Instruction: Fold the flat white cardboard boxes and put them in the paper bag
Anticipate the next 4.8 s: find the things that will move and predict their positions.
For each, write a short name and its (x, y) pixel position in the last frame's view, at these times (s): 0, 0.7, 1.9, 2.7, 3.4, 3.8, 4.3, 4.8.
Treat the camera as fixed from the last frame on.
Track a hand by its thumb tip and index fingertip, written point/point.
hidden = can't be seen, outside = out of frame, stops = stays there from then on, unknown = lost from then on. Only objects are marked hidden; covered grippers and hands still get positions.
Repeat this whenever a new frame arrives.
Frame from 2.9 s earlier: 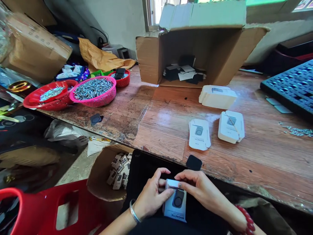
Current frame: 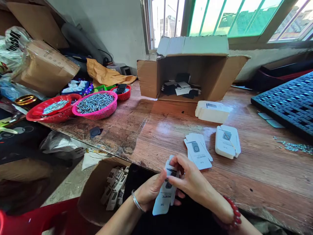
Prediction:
white printed cardboard box: (166, 187) (165, 178) (168, 176) (167, 185) (171, 189) (168, 190) (171, 190) (163, 188)
left hand: (165, 168)/(183, 182) (170, 170)/(172, 172) (168, 167)/(160, 157) (168, 167)/(158, 158) (175, 175)/(165, 162) (171, 171)/(166, 164) (171, 170)/(166, 170) (166, 169)/(164, 168)
right hand: (170, 176)/(172, 173) (169, 167)/(173, 181) (172, 163)/(173, 160) (171, 164)/(171, 166) (174, 166)/(171, 171) (173, 171)/(167, 168) (174, 169)/(172, 168) (167, 169)/(164, 167)

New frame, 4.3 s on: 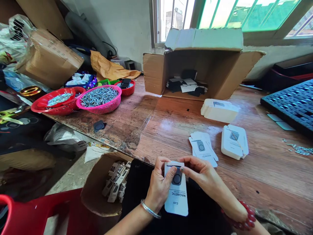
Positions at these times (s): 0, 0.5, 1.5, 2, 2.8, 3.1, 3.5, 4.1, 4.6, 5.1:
white printed cardboard box: (176, 187) (168, 184) hidden hidden hidden hidden hidden hidden hidden hidden
white printed cardboard box: (203, 148) (203, 148) (180, 159) (176, 187) (176, 168) (178, 169) (176, 177) (171, 179) (175, 183) (173, 185)
left hand: (176, 167)/(171, 167) (171, 166)/(168, 165) (167, 156)/(179, 153) (174, 175)/(189, 178) (176, 162)/(164, 149) (176, 163)/(168, 145) (178, 166)/(169, 159) (174, 164)/(164, 152) (179, 173)/(172, 161) (177, 169)/(171, 160)
right hand: (179, 166)/(177, 166) (172, 166)/(169, 164) (183, 170)/(186, 158) (179, 173)/(178, 165) (179, 160)/(183, 172) (180, 159)/(184, 147) (176, 159)/(179, 159) (178, 159)/(177, 159) (180, 162)/(178, 164) (181, 169)/(175, 163)

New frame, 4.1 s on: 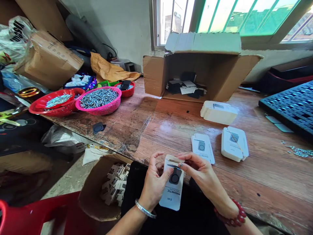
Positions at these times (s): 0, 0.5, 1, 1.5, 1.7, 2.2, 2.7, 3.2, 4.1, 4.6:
white printed cardboard box: (173, 183) (177, 187) (174, 188) (175, 189) (175, 188) (176, 190) (177, 189) (177, 191) (173, 191) (116, 181)
left hand: (175, 167)/(165, 155) (180, 176)/(173, 163) (178, 172)/(172, 163) (179, 170)/(170, 162) (179, 171)/(170, 162) (180, 170)/(174, 162) (178, 170)/(173, 161) (180, 172)/(174, 165) (176, 174)/(171, 165) (124, 172)/(120, 165)
right hand: (180, 162)/(178, 162) (181, 164)/(179, 167) (182, 172)/(176, 166) (182, 169)/(181, 165) (183, 167)/(182, 163) (185, 170)/(185, 167) (185, 172)/(188, 164) (185, 175)/(186, 164) (179, 170)/(177, 169) (199, 163)/(197, 155)

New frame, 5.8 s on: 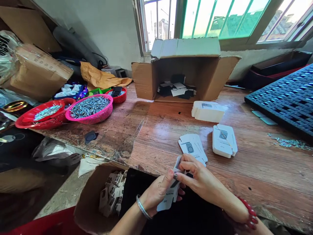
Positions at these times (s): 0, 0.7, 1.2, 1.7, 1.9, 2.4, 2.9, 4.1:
white printed cardboard box: (171, 185) (171, 173) (172, 173) (173, 185) (172, 188) (172, 191) (173, 192) (169, 196)
left hand: (172, 168)/(185, 182) (172, 167)/(165, 157) (171, 168)/(163, 151) (174, 175)/(171, 167) (175, 174)/(168, 163) (177, 178)/(171, 167) (178, 184)/(171, 167) (177, 185)/(172, 168)
right hand: (175, 172)/(183, 182) (175, 167)/(180, 181) (176, 166)/(181, 153) (179, 159)/(182, 166) (176, 161)/(174, 156) (175, 173)/(172, 165) (177, 172)/(174, 172) (181, 181)/(178, 180)

